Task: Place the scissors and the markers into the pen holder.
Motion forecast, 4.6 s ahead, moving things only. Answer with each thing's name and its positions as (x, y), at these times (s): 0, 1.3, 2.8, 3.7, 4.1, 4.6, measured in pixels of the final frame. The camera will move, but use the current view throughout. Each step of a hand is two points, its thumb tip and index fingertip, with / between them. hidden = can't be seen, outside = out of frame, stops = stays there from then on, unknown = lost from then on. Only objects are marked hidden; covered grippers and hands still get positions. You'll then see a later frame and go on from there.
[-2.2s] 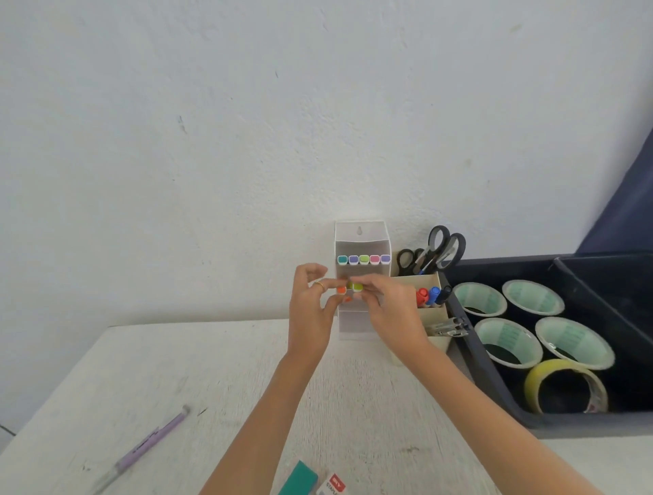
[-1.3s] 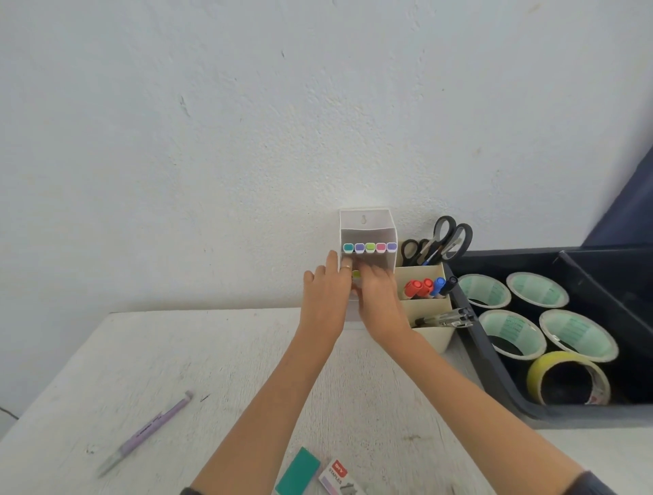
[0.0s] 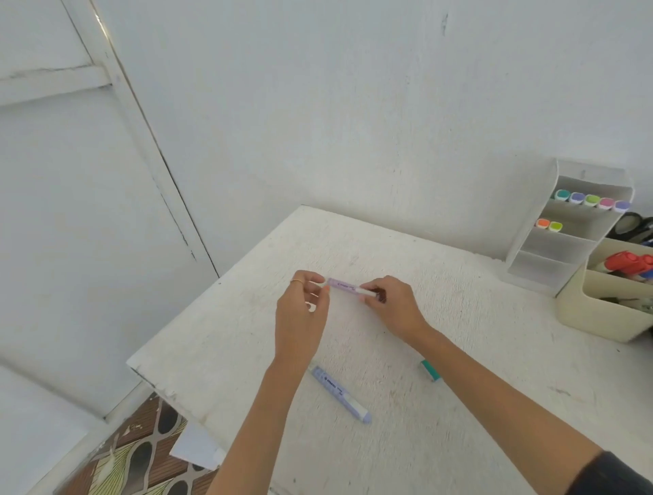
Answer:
pale periwinkle marker: (341, 394) (524, 256) hidden (569, 228) stops
light purple marker: (348, 288) (603, 282) (576, 235) (582, 231) stops
left hand: (324, 285)/(325, 280) (537, 263)/(528, 252) (555, 257)/(561, 244) (610, 315)/(593, 304) (634, 461)/outside outside
right hand: (361, 293)/(359, 286) (589, 285)/(601, 274) (580, 236)/(570, 229) (627, 320)/(615, 303) outside outside

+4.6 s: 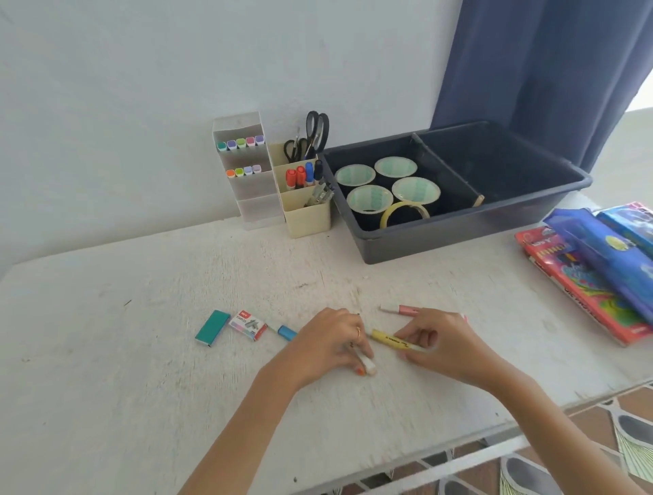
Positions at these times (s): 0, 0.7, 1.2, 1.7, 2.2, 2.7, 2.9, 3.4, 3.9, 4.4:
beige marker: (362, 358) (306, 242) (235, 190) (215, 187) (233, 199) hidden hidden hidden (240, 194) (240, 194)
yellow marker: (393, 341) (351, 266) (279, 160) (268, 169) stops
left hand: (371, 365)/(377, 350) (316, 241)/(310, 230) (246, 192)/(237, 176) (225, 187)/(214, 173) (235, 202)/(228, 187) (242, 205)/(243, 200) (236, 217)/(242, 209) (250, 193)/(246, 182) (324, 228)/(329, 222) (382, 265)/(386, 261)
right hand: (401, 355)/(395, 340) (359, 251)/(357, 235) (290, 166)/(285, 149) (270, 169)/(263, 158) (271, 169)/(263, 160) (271, 172)/(263, 160) (273, 173)/(264, 162) (279, 186)/(268, 176) (357, 249)/(350, 243) (436, 320)/(427, 309)

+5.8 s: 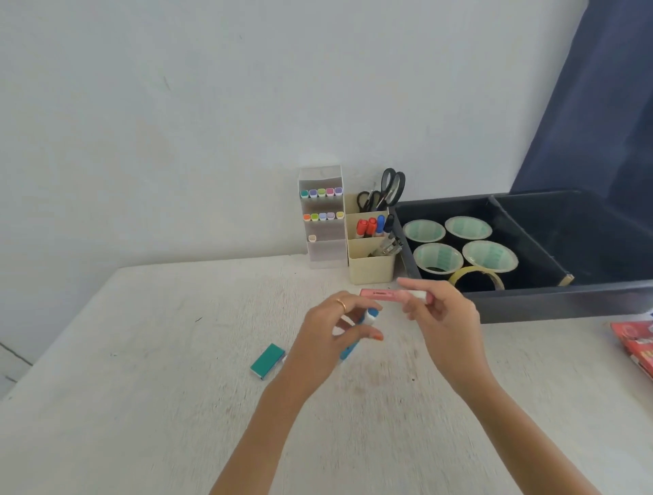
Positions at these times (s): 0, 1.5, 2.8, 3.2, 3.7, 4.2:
pink marker: (390, 295) (331, 239) (325, 237) stops
blue marker: (360, 331) (321, 241) stops
teal staple box: (268, 360) (268, 360) hidden (271, 370) (273, 357) (285, 286)
white and red staple box: (300, 365) (300, 365) (300, 365) (300, 368) (314, 348) (316, 272)
left hand: (381, 327)/(381, 309) (324, 247)/(320, 238) (281, 315)/(288, 300) (268, 379)/(278, 339) (283, 365)/(277, 337) (269, 276)/(286, 280)
right hand: (402, 294)/(400, 279) (330, 240)/(323, 234) (296, 323)/(292, 316) (302, 385)/(284, 346) (309, 365)/(311, 334) (308, 279)/(316, 264)

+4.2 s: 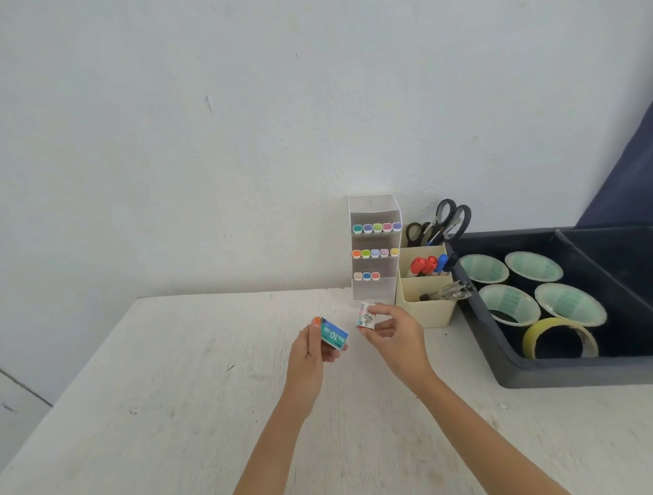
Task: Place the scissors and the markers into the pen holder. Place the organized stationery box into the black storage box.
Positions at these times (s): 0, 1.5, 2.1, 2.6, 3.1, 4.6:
teal staple box: (334, 334) (377, 295) (376, 289) (380, 287) (380, 287) hidden
white and red staple box: (366, 315) (362, 288) (362, 288) (362, 288) (362, 288) hidden
left hand: (316, 323)/(333, 326) (344, 298)/(350, 290) (347, 302)/(351, 292) (475, 288)/(496, 286) outside outside
right hand: (359, 325)/(366, 307) (379, 301)/(386, 294) (374, 293)/(376, 281) (561, 311)/(535, 302) outside outside

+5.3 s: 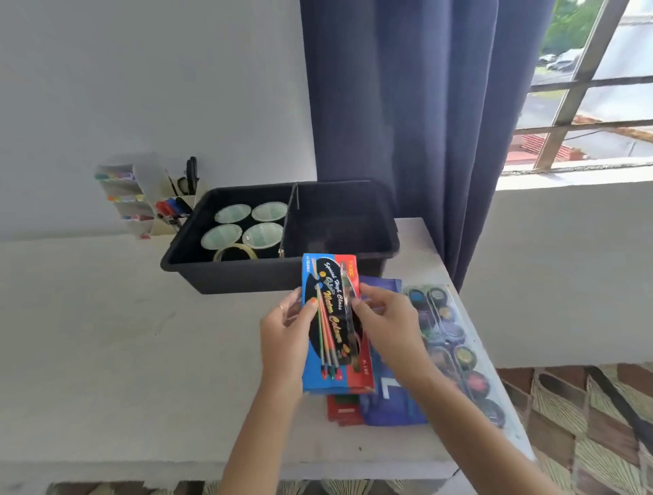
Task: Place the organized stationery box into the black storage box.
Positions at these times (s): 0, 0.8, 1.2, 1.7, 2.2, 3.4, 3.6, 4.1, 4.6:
blue and red neon pencil box: (335, 322) (292, 351) (295, 343) stops
blue pencil case with sports balls: (388, 373) (388, 373) (383, 350) (372, 349) (298, 354) (364, 341) stops
clear watercolor paint set: (456, 354) (456, 354) (456, 354) (456, 354) (456, 354) (452, 361) (454, 360) (466, 314) (356, 211)
left hand: (317, 300)/(312, 290) (280, 326)/(272, 311) (378, 317)/(362, 307) (362, 316)/(344, 301) (287, 320)/(279, 311) (434, 321)/(417, 304) (431, 325)/(425, 321) (438, 280)/(427, 256) (338, 203)/(346, 204)
right hand: (357, 295)/(344, 293) (347, 308)/(331, 301) (399, 319)/(404, 304) (383, 319)/(387, 301) (315, 321)/(318, 301) (454, 320)/(460, 332) (454, 326)/(464, 351) (478, 282)/(469, 290) (366, 200)/(361, 208)

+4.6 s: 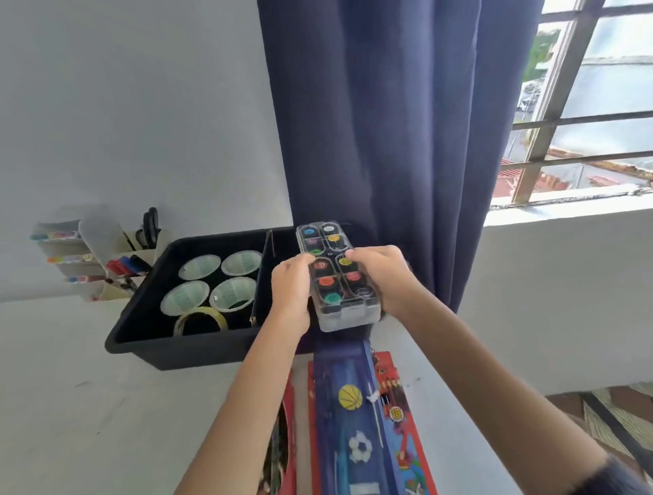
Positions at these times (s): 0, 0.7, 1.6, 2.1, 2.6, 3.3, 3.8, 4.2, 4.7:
blue and red neon pencil box: (280, 444) (280, 444) (280, 444) (280, 444) (280, 444) (262, 448) (202, 423) (264, 287) (335, 283)
clear watercolor paint set: (336, 274) (321, 292) (292, 283) stops
left hand: (315, 262)/(324, 261) (310, 296)/(318, 291) (298, 290)/(292, 290) (302, 296)/(293, 286) (257, 305)/(263, 289) (243, 434)/(234, 444) (173, 405)/(167, 410) (243, 277)/(252, 279) (319, 281)/(317, 282)
right hand: (347, 258)/(342, 266) (334, 287)/(329, 284) (300, 296)/(306, 282) (303, 281)/(306, 278) (291, 298)/(276, 294) (266, 443)/(278, 410) (202, 401)/(225, 371) (271, 268)/(283, 256) (339, 267)/(343, 267)

